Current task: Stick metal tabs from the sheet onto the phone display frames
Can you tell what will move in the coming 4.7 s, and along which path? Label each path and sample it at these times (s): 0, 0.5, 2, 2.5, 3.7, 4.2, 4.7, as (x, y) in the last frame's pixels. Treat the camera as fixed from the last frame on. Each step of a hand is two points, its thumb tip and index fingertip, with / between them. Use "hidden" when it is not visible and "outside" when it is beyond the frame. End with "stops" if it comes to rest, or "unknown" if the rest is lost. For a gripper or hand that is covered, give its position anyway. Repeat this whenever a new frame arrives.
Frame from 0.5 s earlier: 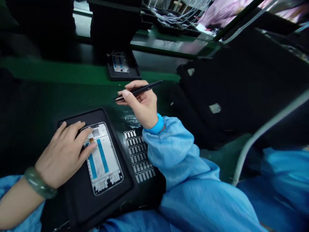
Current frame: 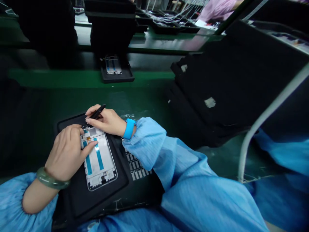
black tweezers: (96, 113) (104, 110) (173, 100) (166, 100) (146, 120) stops
black tray with phone display frame: (95, 161) (95, 161) (69, 73) (29, 69) (29, 69) hidden hidden
black tray with phone display frame: (115, 66) (115, 66) (115, 66) (115, 66) (98, 68) (96, 109) (93, 160)
left hand: (94, 143)/(83, 134) (95, 142)/(85, 136) (92, 80)/(89, 71) (85, 80)/(83, 68) (85, 73)/(81, 71) unknown
right hand: (86, 120)/(86, 115) (91, 114)/(93, 111) (159, 98)/(160, 96) (153, 100)/(154, 99) (137, 121)/(139, 121) stops

